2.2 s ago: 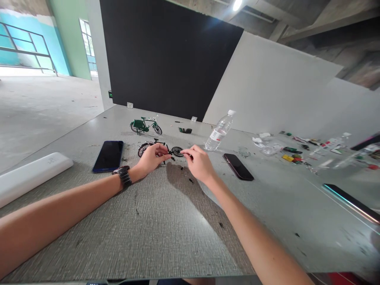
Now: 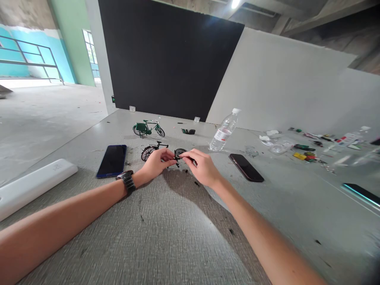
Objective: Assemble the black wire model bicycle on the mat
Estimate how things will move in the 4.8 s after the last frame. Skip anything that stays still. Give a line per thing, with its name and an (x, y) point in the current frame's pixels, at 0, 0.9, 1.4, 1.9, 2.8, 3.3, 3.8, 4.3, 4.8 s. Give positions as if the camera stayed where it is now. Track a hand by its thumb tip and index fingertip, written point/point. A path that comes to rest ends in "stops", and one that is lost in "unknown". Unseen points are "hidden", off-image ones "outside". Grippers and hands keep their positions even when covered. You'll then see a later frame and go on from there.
small black-handled screwdriver: (189, 160) hidden hidden hidden hidden (181, 165) (188, 160) stops
small black bicycle fork part: (177, 162) (174, 155) (175, 155) (175, 154) (174, 155) (172, 154) (176, 160) stops
right hand: (186, 157)/(180, 158) (174, 171)/(168, 172) (173, 172)/(167, 174) (173, 172)/(168, 174) (174, 172)/(169, 174) (176, 164)/(172, 164) (184, 158)/(178, 158) stops

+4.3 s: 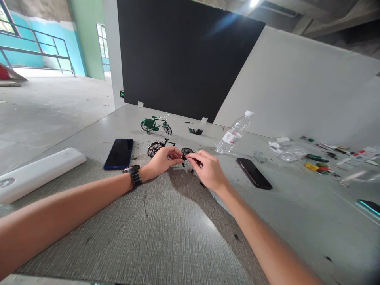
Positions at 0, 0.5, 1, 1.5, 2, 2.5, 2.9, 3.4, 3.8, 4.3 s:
small black-handled screwdriver: (195, 161) (196, 161) (196, 162) (197, 162) (197, 161) (202, 156) (194, 162) stops
right hand: (191, 158)/(185, 158) (191, 159)/(186, 159) (191, 160)/(186, 160) (191, 161)/(185, 160) (192, 160)/(186, 157) (198, 154)/(192, 152) (191, 160)/(187, 159) stops

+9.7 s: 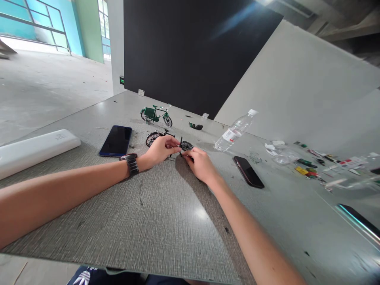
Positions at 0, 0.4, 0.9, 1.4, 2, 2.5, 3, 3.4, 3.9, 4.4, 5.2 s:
right hand: (186, 155)/(180, 155) (189, 152)/(183, 152) (191, 150)/(184, 149) (191, 152)/(186, 150) (191, 152)/(188, 150) (192, 151)/(189, 151) stops

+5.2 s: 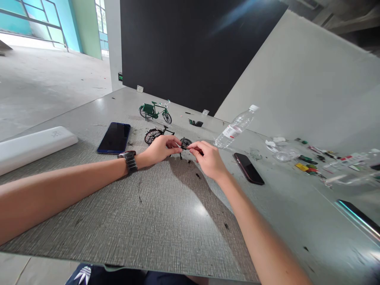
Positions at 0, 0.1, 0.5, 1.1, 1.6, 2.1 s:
small black-handled screwdriver: (196, 150) (196, 151) (192, 148) (189, 151) (202, 182) (207, 192)
right hand: (191, 148)/(187, 149) (191, 148)/(187, 149) (193, 144)/(188, 148) (184, 148)/(182, 149) (199, 183)/(208, 183) (221, 218)/(224, 210)

